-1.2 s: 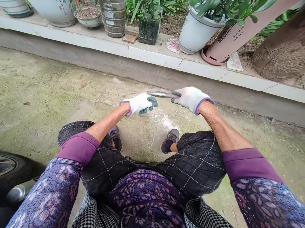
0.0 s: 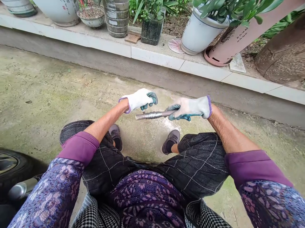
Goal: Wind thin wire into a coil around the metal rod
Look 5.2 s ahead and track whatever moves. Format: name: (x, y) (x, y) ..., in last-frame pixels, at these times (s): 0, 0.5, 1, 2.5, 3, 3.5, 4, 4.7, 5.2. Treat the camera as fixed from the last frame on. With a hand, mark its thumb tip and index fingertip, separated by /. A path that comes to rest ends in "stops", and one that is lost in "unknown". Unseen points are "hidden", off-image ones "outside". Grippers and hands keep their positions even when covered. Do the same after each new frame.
metal rod with wire coil: (156, 115) (166, 79) (166, 98) (165, 100) (175, 71) (172, 85) (171, 84) (164, 93) (172, 86)
small folded bundle of thin wire: hidden (142, 113) (140, 123) (145, 119) (150, 115) (155, 112) (154, 116) (181, 123) (167, 114)
left hand: (152, 104)/(157, 105) (154, 103)/(158, 103) (153, 107)/(158, 107) (153, 105)/(157, 103) (167, 82)/(170, 77) (178, 73)/(177, 73) (184, 82)/(182, 84) (161, 103)/(160, 100) (170, 100)/(167, 101)
right hand: (170, 119)/(169, 117) (173, 96)/(172, 94) (174, 102)/(175, 100) unknown

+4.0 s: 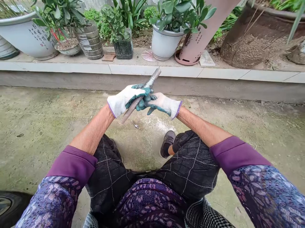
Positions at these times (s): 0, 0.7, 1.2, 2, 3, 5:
metal rod with wire coil: (142, 96) (141, 102) (146, 96) (133, 93) (123, 96) (123, 103)
small folded bundle of thin wire: (136, 126) (161, 127) (150, 121) (153, 132) (149, 134) (152, 132)
left hand: (152, 92)/(152, 93) (142, 113)/(142, 109) (147, 109)/(146, 110) (141, 101)/(141, 101) (126, 106)/(125, 104) (122, 108)/(122, 108)
right hand: (143, 105)/(146, 104) (151, 97)/(150, 100) (157, 99)/(155, 101) (153, 105)/(149, 106) (150, 100)/(148, 103) (148, 111)/(146, 114)

